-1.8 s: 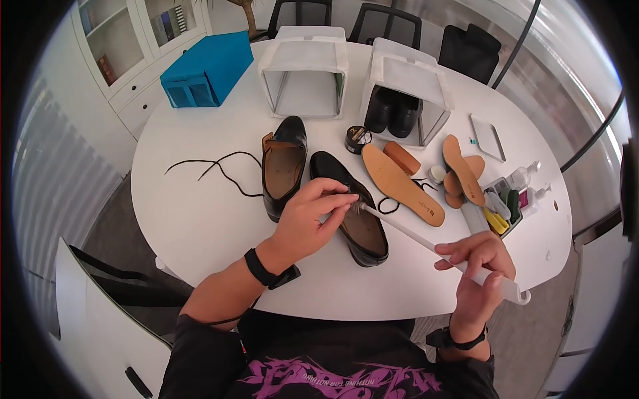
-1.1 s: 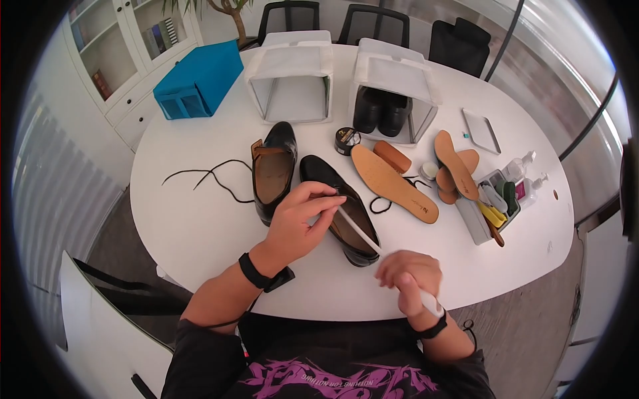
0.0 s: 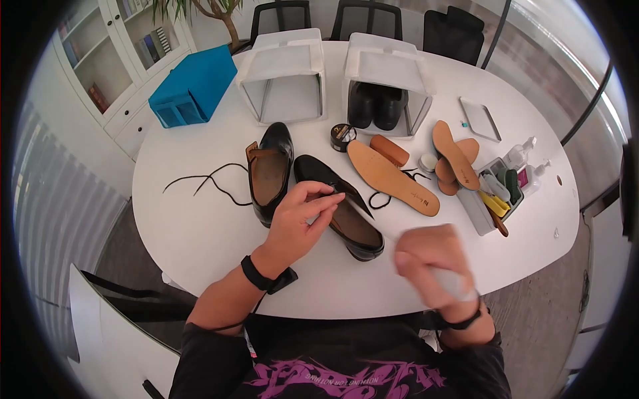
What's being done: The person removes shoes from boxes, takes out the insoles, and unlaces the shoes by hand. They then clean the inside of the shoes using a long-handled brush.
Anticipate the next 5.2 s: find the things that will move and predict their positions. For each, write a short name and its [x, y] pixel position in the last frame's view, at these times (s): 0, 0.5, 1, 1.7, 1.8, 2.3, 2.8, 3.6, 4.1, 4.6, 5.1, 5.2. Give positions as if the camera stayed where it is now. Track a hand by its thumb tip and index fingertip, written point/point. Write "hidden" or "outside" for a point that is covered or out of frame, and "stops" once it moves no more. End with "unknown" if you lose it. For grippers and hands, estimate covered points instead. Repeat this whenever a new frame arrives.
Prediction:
white long-handled brush: [397, 249] [441, 237] [434, 278] [431, 231] [391, 226] [408, 245] [437, 247] [375, 248] [363, 235] [374, 226] [374, 243] [365, 236]
right hand: [397, 260]/[416, 269] [504, 209]/[500, 254] [474, 320]/[474, 317] [476, 222]/[484, 250] [398, 238]/[409, 252] [411, 277]/[443, 278] [495, 253]/[502, 271] [366, 269]/[396, 271] [353, 261]/[377, 269] [374, 235]/[378, 251] [369, 271]/[404, 269] [363, 268]/[397, 267]

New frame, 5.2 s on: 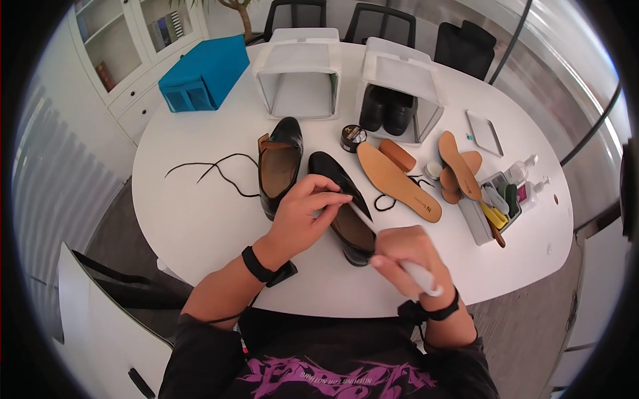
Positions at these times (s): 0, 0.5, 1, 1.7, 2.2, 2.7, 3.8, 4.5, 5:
white long-handled brush: [377, 233] [398, 224] [415, 254] [389, 242] [374, 234] [374, 229] [379, 231] [408, 233] [377, 231]
right hand: [374, 265]/[405, 266] [417, 231]/[439, 249] [410, 300]/[443, 294] [383, 277]/[413, 271] [375, 262]/[400, 266] [365, 263]/[389, 262] [373, 269]/[401, 267] [418, 257]/[437, 261] [375, 268]/[406, 266]

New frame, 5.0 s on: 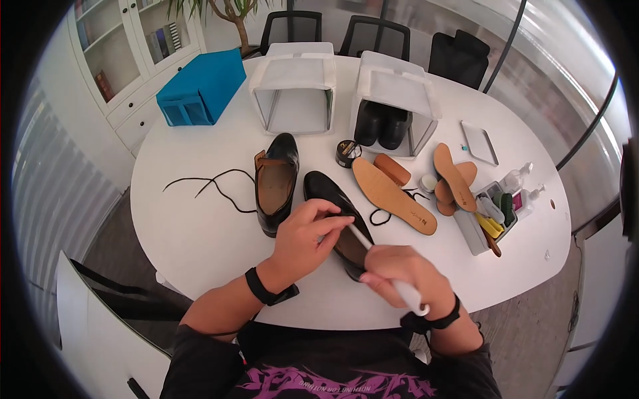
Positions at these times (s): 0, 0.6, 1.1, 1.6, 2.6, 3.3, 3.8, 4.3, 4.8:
white long-handled brush: [371, 247] [374, 247] [399, 257] [423, 209] [393, 245] [381, 285] [372, 279] [371, 260] [321, 245]
black leather shoe: [339, 223] [343, 223] [346, 224] [353, 208] [352, 191] stops
black leather shoe with tan tongue lining: [277, 184] [277, 184] [277, 184] [277, 184] [284, 203] [300, 218] stops
left hand: [334, 226]/[348, 217] [335, 227]/[349, 218] [337, 231]/[349, 221] [298, 208]/[303, 200] [274, 188]/[272, 181] [287, 195]/[285, 193] stops
right hand: [370, 283]/[400, 281] [374, 271]/[399, 273] [399, 287]/[427, 287] [457, 202]/[445, 228] [491, 272]/[459, 287] [419, 342]/[435, 320] [390, 321]/[415, 307] [390, 275]/[412, 283] [319, 282]/[345, 282]

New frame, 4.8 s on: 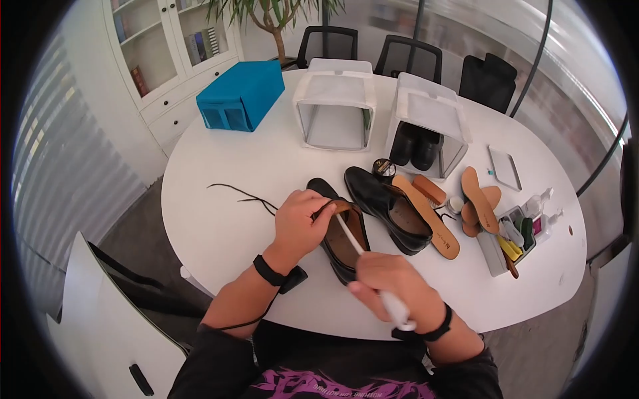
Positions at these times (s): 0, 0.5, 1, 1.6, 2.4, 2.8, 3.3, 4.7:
white long-handled brush: [361, 252] [355, 251] [350, 251] [356, 255] [401, 308] [380, 257] [371, 248] [352, 250]
right hand: [357, 286]/[380, 288] [360, 284]/[388, 283] [352, 293]/[380, 289] [355, 298]/[380, 294] [408, 353]/[445, 333] [382, 292]/[417, 279] [373, 277]/[405, 272] [342, 284]/[365, 283]

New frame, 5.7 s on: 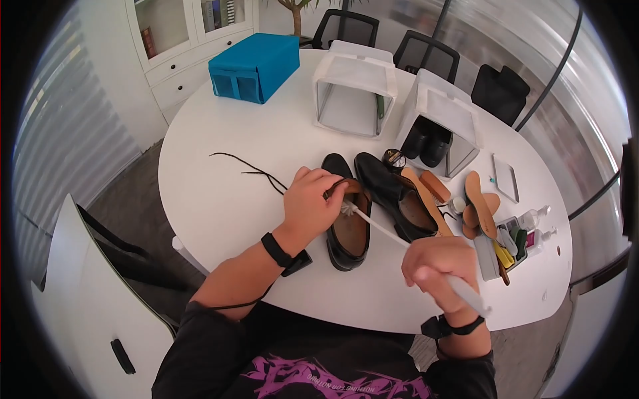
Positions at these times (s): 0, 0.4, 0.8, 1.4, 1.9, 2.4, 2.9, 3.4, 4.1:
white long-handled brush: [409, 246] [403, 241] [417, 271] [394, 249] [377, 234] [386, 240] [420, 260] [433, 269] [390, 247]
right hand: [411, 272]/[424, 278] [433, 271]/[430, 285] [465, 315]/[469, 308] [408, 292]/[424, 288] [377, 274]/[400, 277] [395, 280]/[417, 278] [439, 303]/[457, 290] [470, 316]/[478, 300] [390, 291]/[425, 285]

